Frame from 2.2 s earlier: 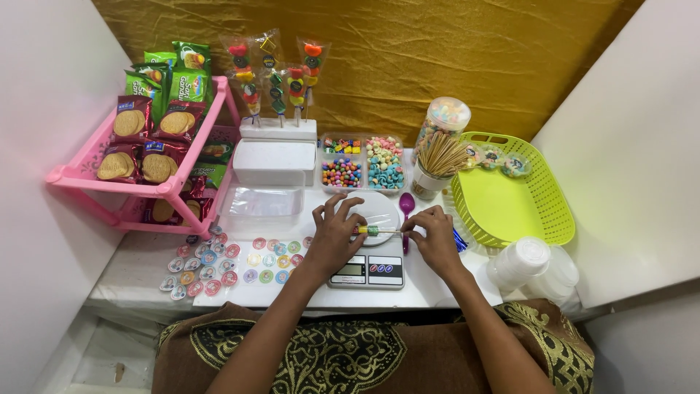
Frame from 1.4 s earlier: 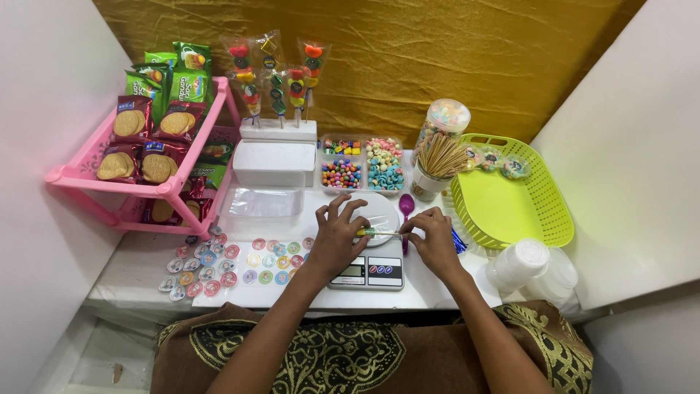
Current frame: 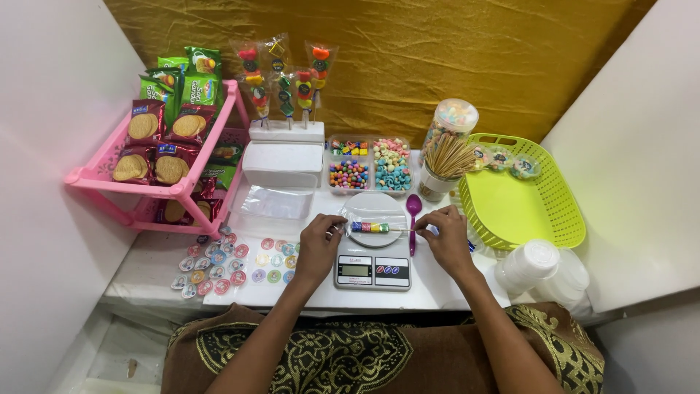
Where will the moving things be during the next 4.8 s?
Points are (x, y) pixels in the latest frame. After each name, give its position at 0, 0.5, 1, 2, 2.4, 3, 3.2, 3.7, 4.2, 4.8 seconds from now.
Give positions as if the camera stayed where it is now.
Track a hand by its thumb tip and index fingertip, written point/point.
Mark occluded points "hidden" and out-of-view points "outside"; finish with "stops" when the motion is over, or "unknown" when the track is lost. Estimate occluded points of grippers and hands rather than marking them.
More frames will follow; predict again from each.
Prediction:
left hand: (340, 231)/(346, 220) (346, 232)/(349, 218) (348, 231)/(350, 218) (349, 232)/(353, 221) (341, 230)/(346, 217) (340, 231)/(342, 219) (342, 229)/(345, 218) (349, 231)/(350, 214) (350, 233)/(353, 214) (354, 234)/(359, 214)

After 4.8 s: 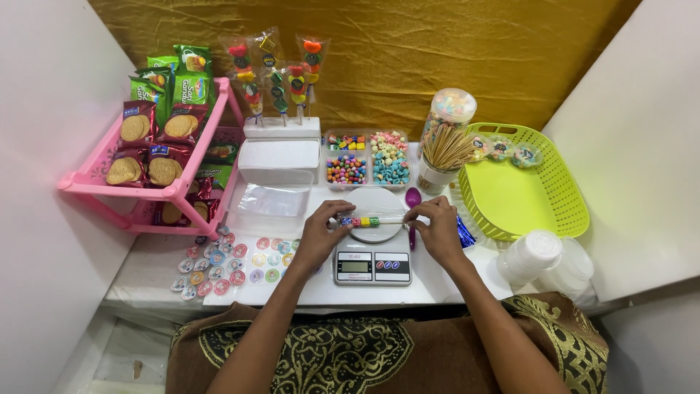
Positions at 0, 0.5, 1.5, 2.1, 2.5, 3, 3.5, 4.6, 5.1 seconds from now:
left hand: (352, 228)/(357, 207) (351, 227)/(352, 206) (355, 227)/(355, 209) (355, 227)/(367, 211) (362, 228)/(378, 221) (364, 230)/(377, 220) (366, 231)/(378, 222) stops
right hand: (409, 224)/(406, 222) (410, 223)/(408, 220) (409, 224)/(409, 218) (406, 227)/(408, 213) (405, 227)/(407, 216) (387, 230)/(386, 227) (386, 232)/(383, 229) (383, 235)/(381, 230) (385, 214)/(381, 205)

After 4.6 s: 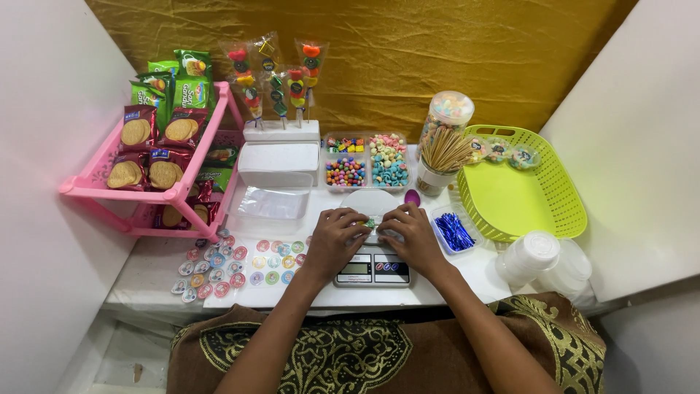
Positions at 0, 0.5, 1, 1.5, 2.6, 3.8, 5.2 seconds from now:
right hand: (381, 237)/(379, 232) (382, 217)/(379, 207) (378, 218)/(375, 211) (376, 226)/(376, 223) (380, 231)/(378, 225) (386, 241)/(383, 234) (389, 231)/(381, 228)

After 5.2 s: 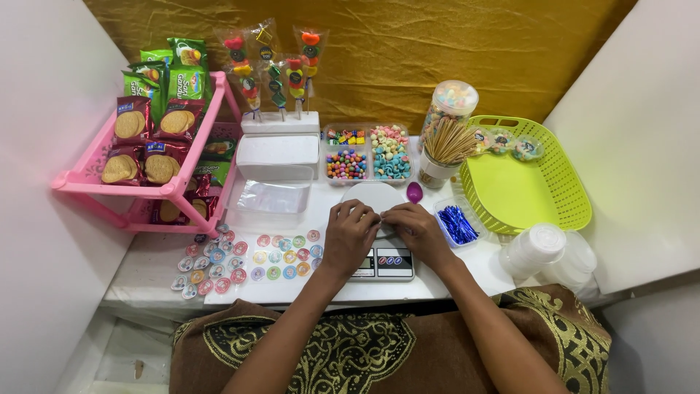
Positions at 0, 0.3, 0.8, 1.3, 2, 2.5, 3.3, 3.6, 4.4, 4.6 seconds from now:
left hand: (379, 224)/(379, 218) (379, 224)/(380, 214) (379, 225)/(378, 214) (368, 219)/(370, 216) (369, 219)/(371, 217) (349, 213)/(349, 200) (350, 227)/(346, 218) (350, 229)/(349, 221) (356, 228)/(354, 232) (359, 222)/(358, 230)
right hand: (391, 224)/(383, 222) (384, 229)/(382, 225) (383, 228)/(383, 227) (384, 228)/(381, 226) (382, 227)/(379, 227) (393, 234)/(387, 231) (398, 233)/(394, 230) stops

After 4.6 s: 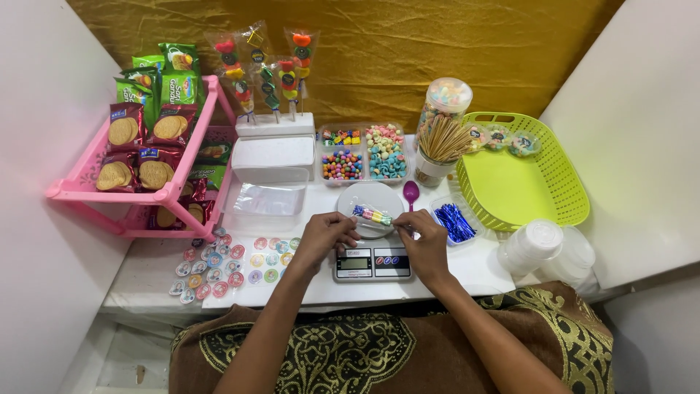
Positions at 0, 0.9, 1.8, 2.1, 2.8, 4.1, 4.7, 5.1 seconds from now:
colorful bead skewer in clear plastic wrapper: (374, 216) (366, 210) (368, 201) (370, 198) (373, 197) (394, 203) (394, 205) (379, 198)
left hand: (356, 222)/(356, 229) (385, 230)/(382, 229) (381, 223)/(377, 218) (379, 223)/(375, 215) (380, 225)/(376, 215) (388, 232)/(386, 225) (393, 234)/(389, 230) (384, 227)/(377, 223)
right hand: (396, 227)/(392, 226) (385, 224)/(383, 224) (381, 232)/(376, 221) (385, 239)/(375, 222) (389, 226)/(387, 219) (385, 229)/(392, 227) (387, 230)/(396, 229) (433, 212)/(431, 205)

